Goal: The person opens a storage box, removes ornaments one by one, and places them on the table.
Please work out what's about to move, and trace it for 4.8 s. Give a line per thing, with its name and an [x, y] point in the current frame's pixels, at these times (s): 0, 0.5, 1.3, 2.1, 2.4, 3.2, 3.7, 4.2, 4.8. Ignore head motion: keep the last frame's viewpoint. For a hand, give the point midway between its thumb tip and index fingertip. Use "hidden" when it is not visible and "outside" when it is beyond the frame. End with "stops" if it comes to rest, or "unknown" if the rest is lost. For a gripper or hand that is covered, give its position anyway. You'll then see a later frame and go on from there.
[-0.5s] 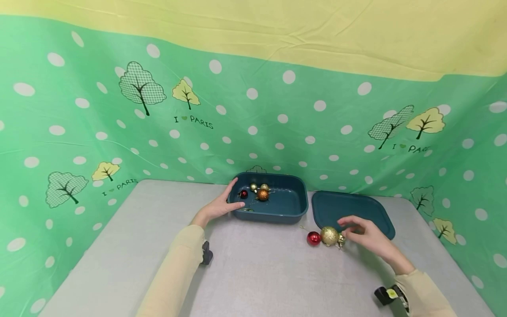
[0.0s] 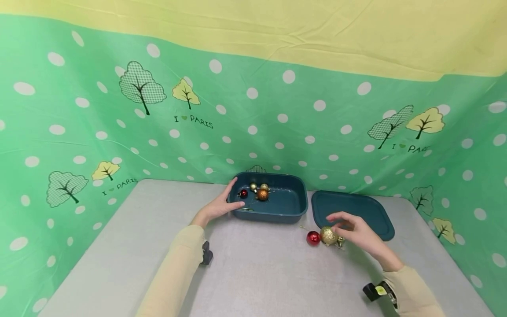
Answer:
shiny gold ball ornament: hidden hidden hidden hidden hidden hidden hidden [258, 204] [271, 200]
right hand: [328, 227] [314, 223] [283, 212] [261, 203] [254, 205] [243, 210] [244, 210] [250, 206] [264, 202]

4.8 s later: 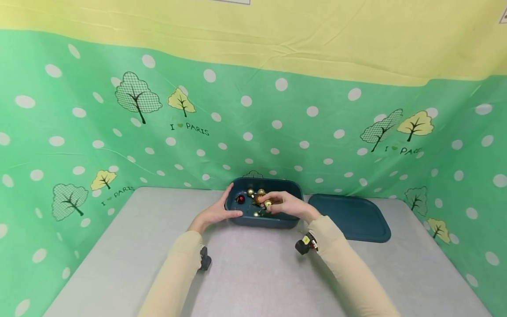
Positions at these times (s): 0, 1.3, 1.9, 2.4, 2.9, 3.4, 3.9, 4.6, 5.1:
shiny gold ball ornament: [268, 204] [306, 205] [324, 212] [342, 222] [352, 237] [351, 242] [349, 244] stops
pale gold ball ornament: [257, 215] [281, 214] stops
right hand: [260, 206] [301, 206] [319, 214] [337, 224] [347, 237] [345, 244] [343, 244] [345, 226] [326, 219]

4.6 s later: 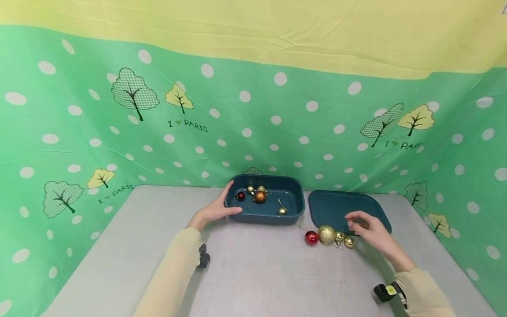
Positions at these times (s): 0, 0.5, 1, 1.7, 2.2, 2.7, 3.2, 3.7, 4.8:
pale gold ball ornament: [282, 211] [282, 211] [282, 211] [282, 211] [282, 211] [274, 213] [272, 206] [284, 211] [325, 225]
right hand: [346, 222] [326, 216] [299, 203] [276, 200] [270, 208] [270, 217] [268, 208] [281, 211] [322, 227]

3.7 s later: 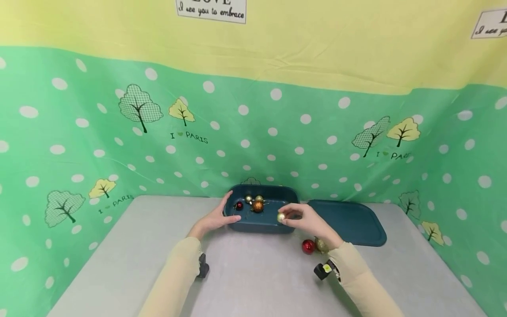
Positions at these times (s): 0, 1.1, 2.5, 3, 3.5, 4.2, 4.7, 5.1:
pale gold ball ornament: [281, 217] [321, 231] [354, 242] [352, 245] stops
right hand: [279, 218] [319, 233] [353, 243] [352, 247] [358, 241] [333, 226] [311, 210] [287, 206]

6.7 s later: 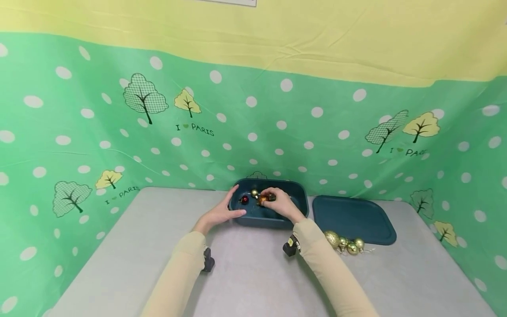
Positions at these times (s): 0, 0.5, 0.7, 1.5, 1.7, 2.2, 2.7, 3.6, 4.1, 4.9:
orange ball ornament: [264, 201] [265, 206] [265, 204] [278, 208] [282, 207] [297, 208] [308, 211] [344, 229] [366, 235] [373, 243]
right hand: [258, 200] [257, 207] [258, 205] [271, 208] [276, 208] [291, 208] [302, 212] [338, 231] [360, 236] [367, 245]

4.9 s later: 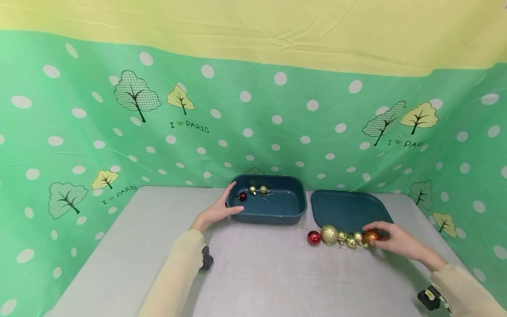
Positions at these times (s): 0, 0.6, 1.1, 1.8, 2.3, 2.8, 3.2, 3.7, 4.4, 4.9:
right hand: [365, 239] [366, 237] [367, 224] [332, 221] [315, 216] [294, 208] [280, 205] [264, 201] [243, 198] [239, 194]

